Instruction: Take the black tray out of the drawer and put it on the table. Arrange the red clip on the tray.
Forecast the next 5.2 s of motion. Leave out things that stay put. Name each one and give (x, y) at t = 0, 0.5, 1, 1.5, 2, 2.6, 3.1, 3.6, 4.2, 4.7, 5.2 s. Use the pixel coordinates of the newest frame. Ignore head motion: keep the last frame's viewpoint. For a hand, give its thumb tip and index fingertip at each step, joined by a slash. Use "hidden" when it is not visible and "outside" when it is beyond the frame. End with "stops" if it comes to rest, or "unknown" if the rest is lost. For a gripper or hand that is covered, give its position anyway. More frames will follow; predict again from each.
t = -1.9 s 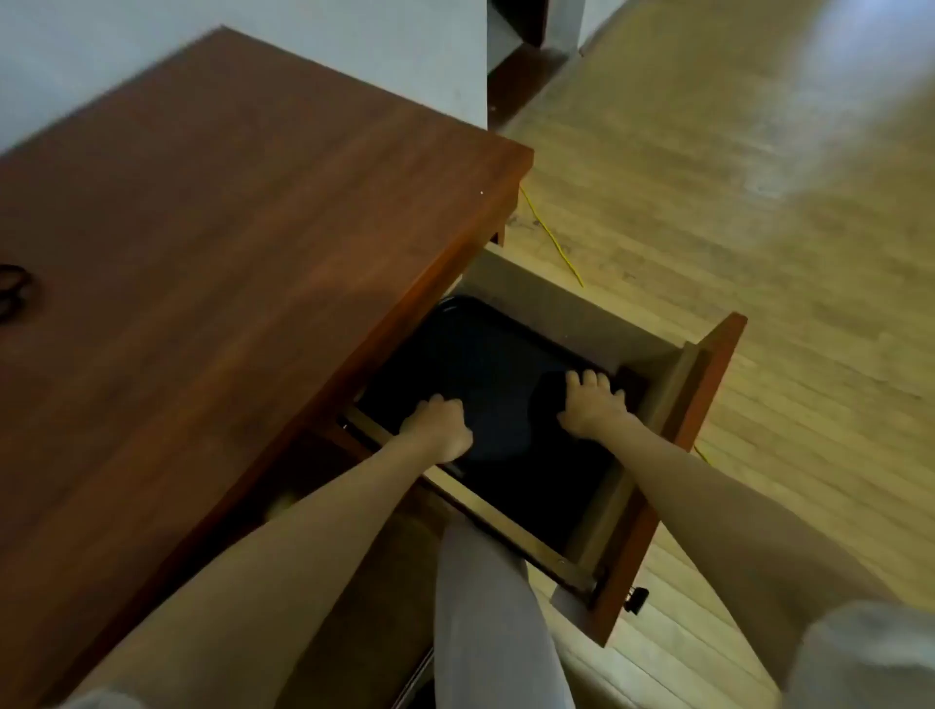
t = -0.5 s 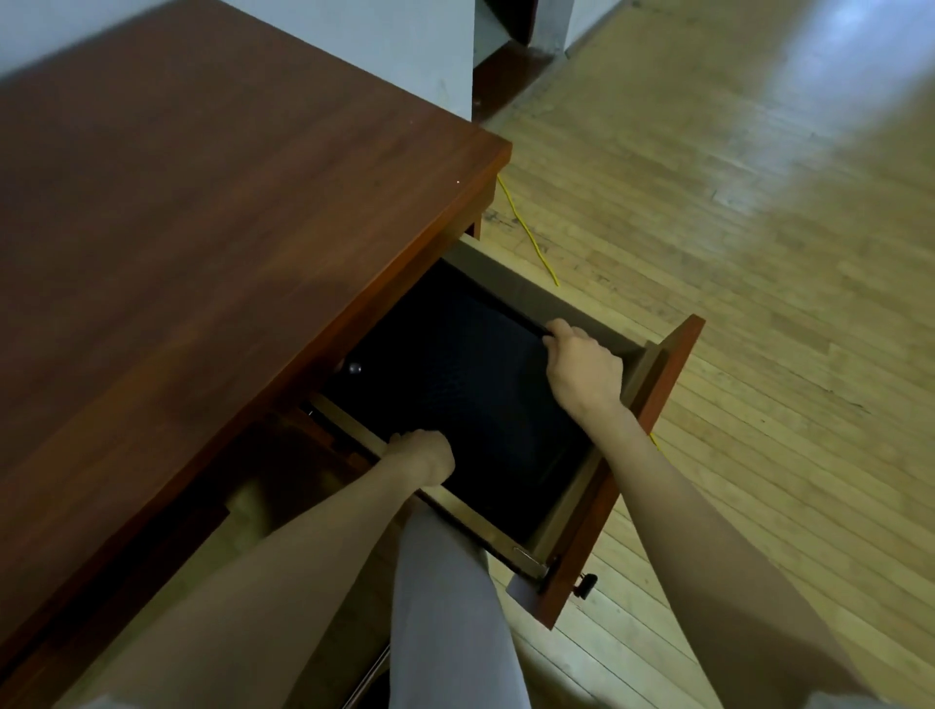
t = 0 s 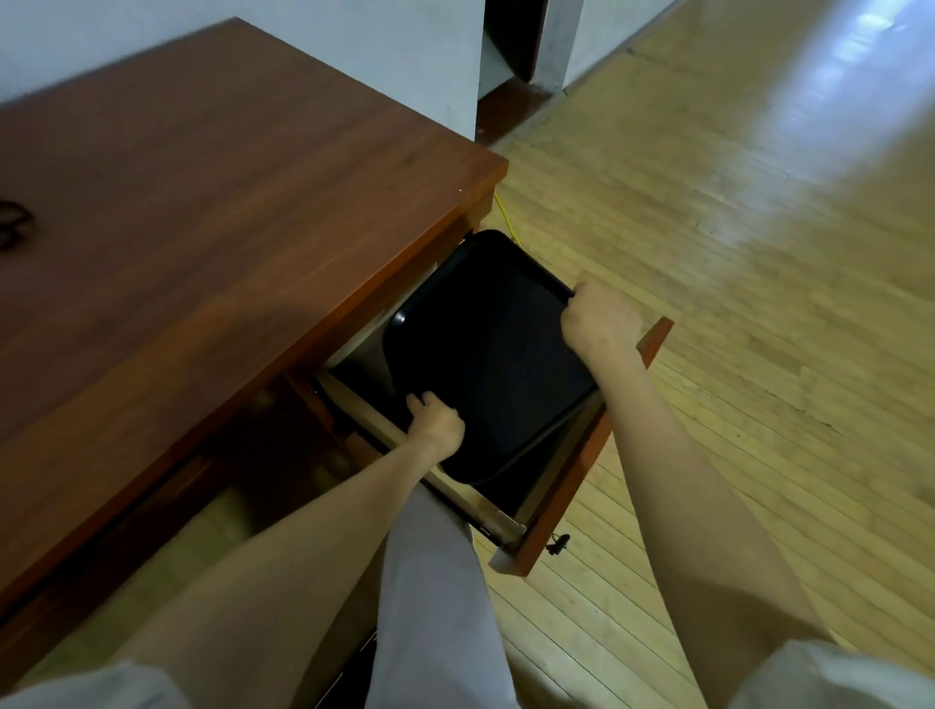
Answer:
black tray: (489, 355) (520, 388) (474, 371) (130, 445) outside outside outside outside outside stops
left hand: (443, 416)/(429, 400) (423, 406)/(410, 378) (356, 382)/(341, 337) outside outside outside outside outside outside outside outside
right hand: (594, 313)/(582, 318) (646, 397)/(636, 390) (614, 411)/(609, 396) (287, 363)/(288, 341) (42, 419)/(51, 386) (89, 428)/(81, 394) (4, 484)/(20, 418) outside outside outside outside

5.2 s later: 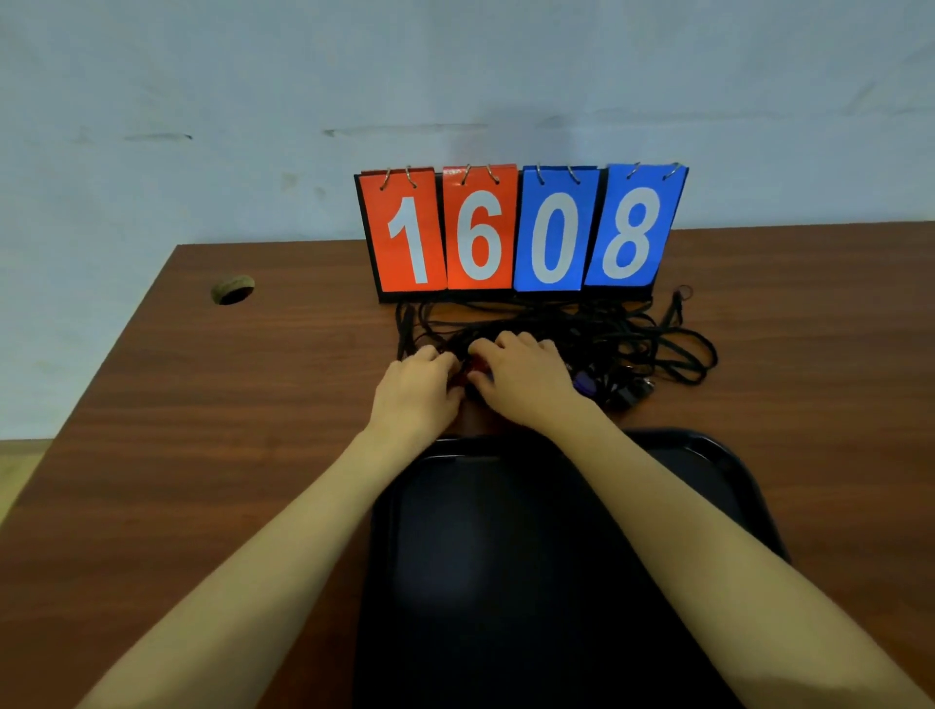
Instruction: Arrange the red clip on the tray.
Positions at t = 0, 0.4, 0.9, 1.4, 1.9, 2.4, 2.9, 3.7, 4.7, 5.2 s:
red whistle-shaped clip: (457, 379) (439, 404) (423, 382) (418, 484) (415, 483) (411, 483) (413, 497) hidden hidden hidden
red whistle-shaped clip: (476, 367) (487, 376) (503, 349) (515, 431) (510, 466) (457, 471) (452, 481) hidden (452, 507) (452, 507)
red whistle-shaped clip: hidden hidden hidden (524, 377) (524, 377) (524, 377) (524, 377) (524, 377) (552, 399) (568, 412)
left hand: (461, 379)/(455, 353) (421, 416)/(445, 370) (441, 392)/(421, 363) (437, 489)/(417, 450) (400, 532)/(424, 484) (404, 522)/(418, 493) (410, 509)/(418, 475) (461, 489)/(480, 462) (508, 419)/(493, 390) (487, 433)/(457, 427)
right hand: (470, 365)/(472, 336) (477, 391)/(484, 374) (498, 358)/(508, 334) (519, 446)/(515, 403) (502, 476)/(492, 462) (447, 485)/(444, 437) (438, 493)/(452, 447) (560, 436)/(556, 416) (534, 361)/(532, 357) (560, 416)/(566, 396)

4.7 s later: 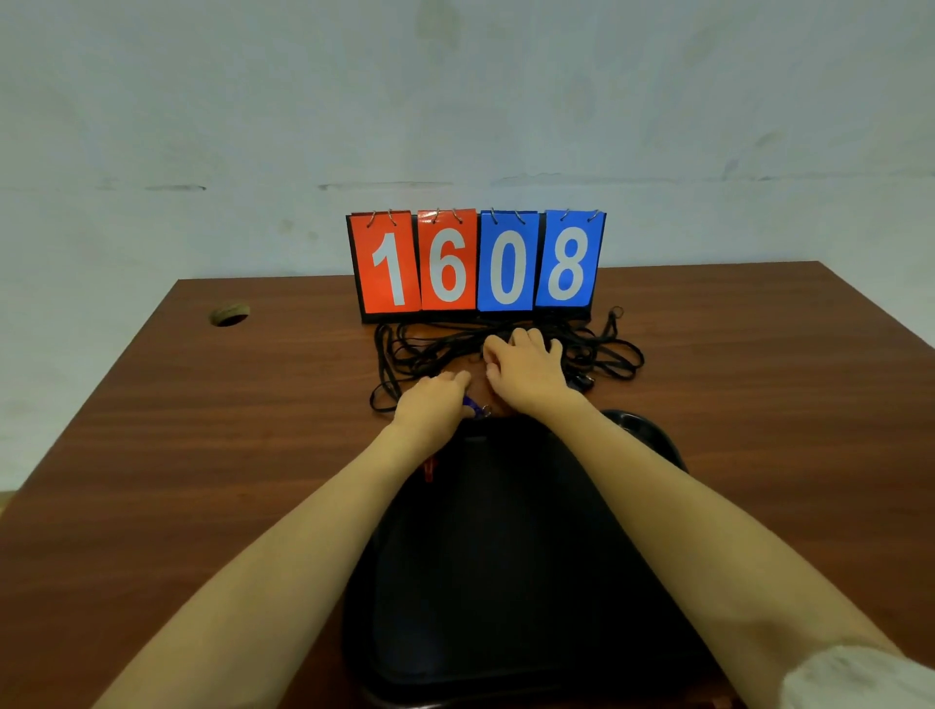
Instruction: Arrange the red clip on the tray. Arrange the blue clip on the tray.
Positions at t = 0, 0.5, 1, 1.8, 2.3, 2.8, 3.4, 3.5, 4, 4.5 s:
red whistle-shaped clip: (508, 382) (520, 389) (480, 443) (461, 458) stops
blue whistle-shaped clip: (472, 405) (447, 402) (416, 436) (404, 460) (516, 457) (535, 458) (504, 463) (500, 457) (495, 451) (492, 449)
left hand: (474, 407)/(461, 386) (456, 404)/(431, 403) (426, 439)/(418, 443) (403, 472)/(405, 456) (503, 489)/(513, 465) (453, 472)/(460, 436) (459, 475)/(464, 438) (460, 470)/(464, 438) (448, 486)/(464, 444) (502, 390)/(506, 380)
right hand: (494, 359)/(492, 357) (513, 389)/(518, 376) (472, 457)/(471, 421) (459, 477)/(460, 431) (519, 483)/(504, 427) (562, 468)/(522, 434) (511, 478)/(492, 434) (505, 474)/(492, 429) (512, 465)/(495, 418) (545, 394)/(529, 367)

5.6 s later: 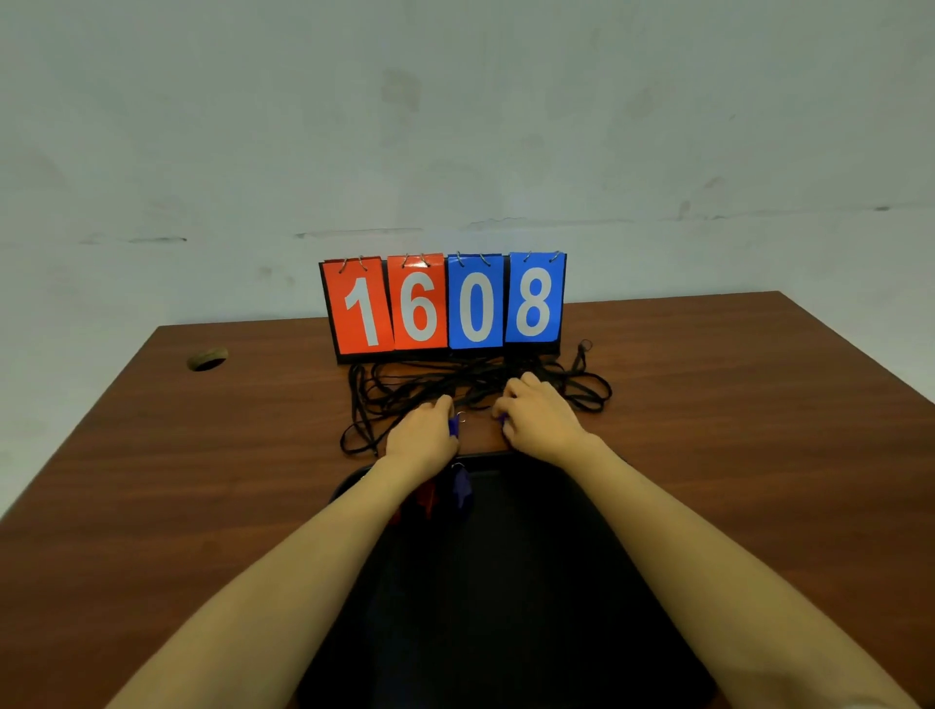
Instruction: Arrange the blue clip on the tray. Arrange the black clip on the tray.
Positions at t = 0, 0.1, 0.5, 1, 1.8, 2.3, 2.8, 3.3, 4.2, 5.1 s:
blue whistle-shaped clip: (454, 425) (452, 425) (453, 426) (425, 426) (502, 490) (516, 490) (504, 502) (490, 492) stops
blue whistle-shaped clip: (505, 418) (505, 417) (504, 414) (533, 438) (594, 488) (604, 481) (585, 484) (554, 501) (518, 482) (517, 484)
left hand: (454, 435)/(449, 408) (448, 434)/(447, 410) (449, 431)/(446, 413) (438, 438)/(435, 405) (520, 514)/(517, 462) (528, 507)/(520, 454) (517, 514)/(513, 464) (499, 500)/(492, 465) (497, 495)/(490, 473) (483, 438)/(497, 414)
right hand: (502, 413)/(493, 404) (494, 411)/(500, 396) (490, 428)/(501, 392) (479, 427)/(495, 417) (605, 478)/(581, 469) (614, 486)/(611, 474) (589, 501)/(588, 477) (554, 526)/(560, 504) (514, 504)/(524, 487) (611, 430)/(583, 404)

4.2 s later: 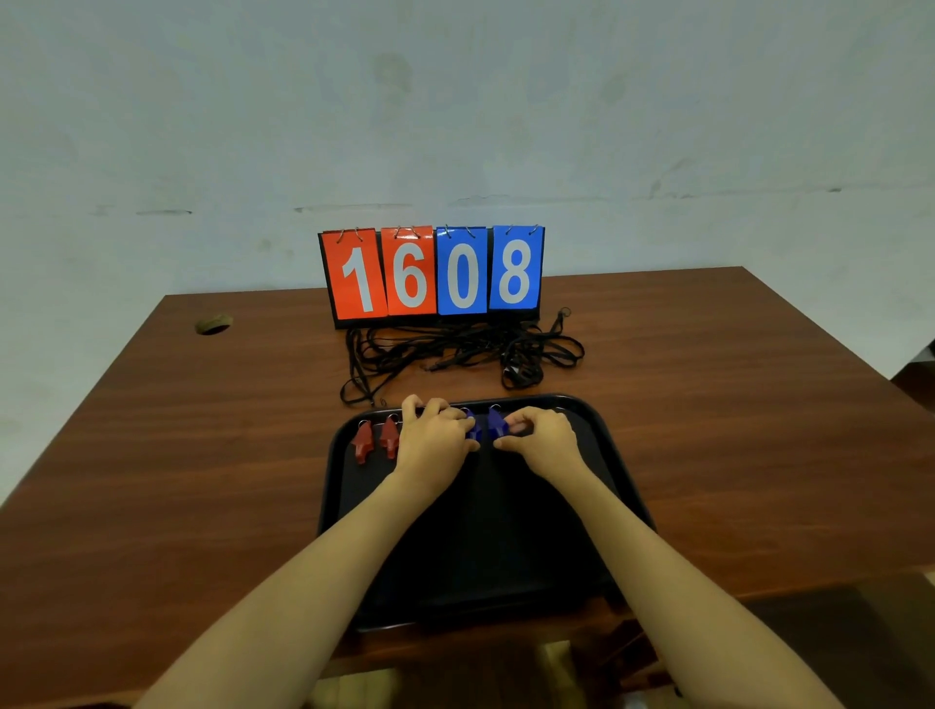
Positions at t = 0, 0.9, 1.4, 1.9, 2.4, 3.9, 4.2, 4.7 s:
black whistle-shaped clip: hidden (525, 377) (525, 377) (525, 377) (531, 379) (531, 427) stops
black whistle-shaped clip: hidden hidden hidden (504, 367) (506, 372) (481, 427) (482, 433) (481, 435)
left hand: (478, 433)/(473, 417) (466, 385)/(479, 367) (486, 374)/(487, 358) (490, 360)/(489, 346) (489, 374)/(504, 353) (494, 451)/(485, 392) (496, 452)/(485, 403) (495, 453)/(485, 409)
right hand: (493, 441)/(501, 427) (578, 379)/(555, 358) (544, 377)/(538, 367) (568, 304)/(567, 309) (530, 385)/(523, 369) (537, 450)/(526, 432) (533, 444)/(524, 433) (529, 442)/(520, 424)

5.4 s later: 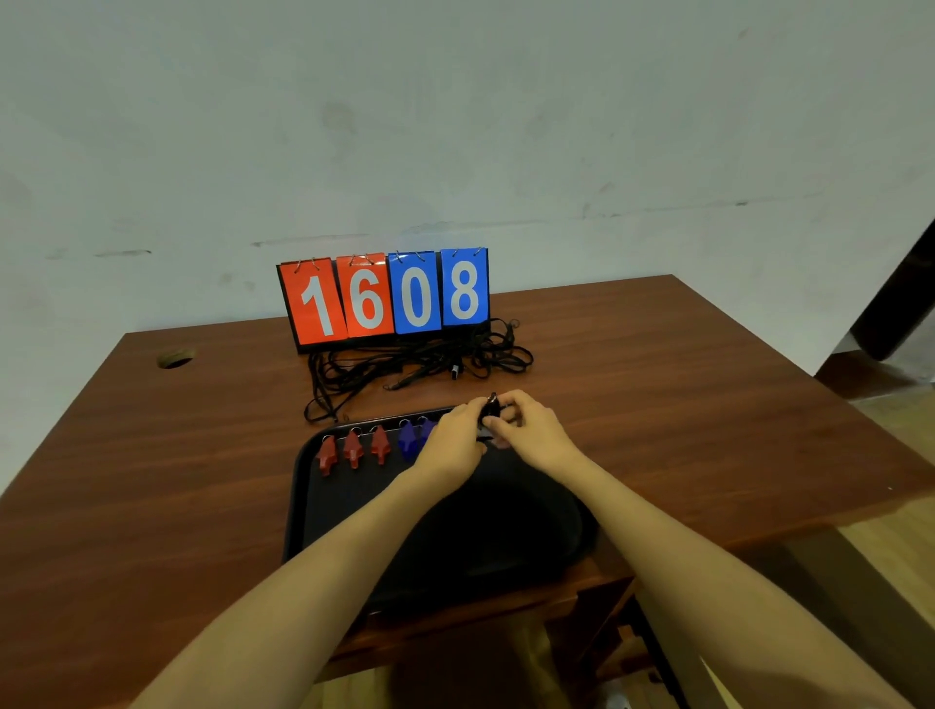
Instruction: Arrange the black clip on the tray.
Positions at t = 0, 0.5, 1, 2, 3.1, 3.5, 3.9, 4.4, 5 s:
black whistle-shaped clip: (489, 414) (526, 422) (510, 421) (499, 415) (501, 424) stops
black whistle-shaped clip: (454, 368) hidden hidden (437, 393) (524, 408) (535, 415) (530, 421) (525, 422) (520, 412)
left hand: (480, 444)/(486, 394) (462, 379)/(452, 371) (451, 366)/(438, 366) (428, 394)/(427, 392) (470, 443)/(475, 416) (477, 439)/(485, 404) (477, 445)/(493, 406) (477, 447)/(501, 410) (469, 431)/(488, 400)
right hand: (489, 417)/(493, 406) (519, 424)/(528, 418) (505, 423)/(516, 418) (489, 415)/(513, 413) (512, 426)/(513, 404) (524, 430)/(538, 402) (523, 428)/(529, 407) (518, 426)/(521, 402) (512, 410)/(516, 387)

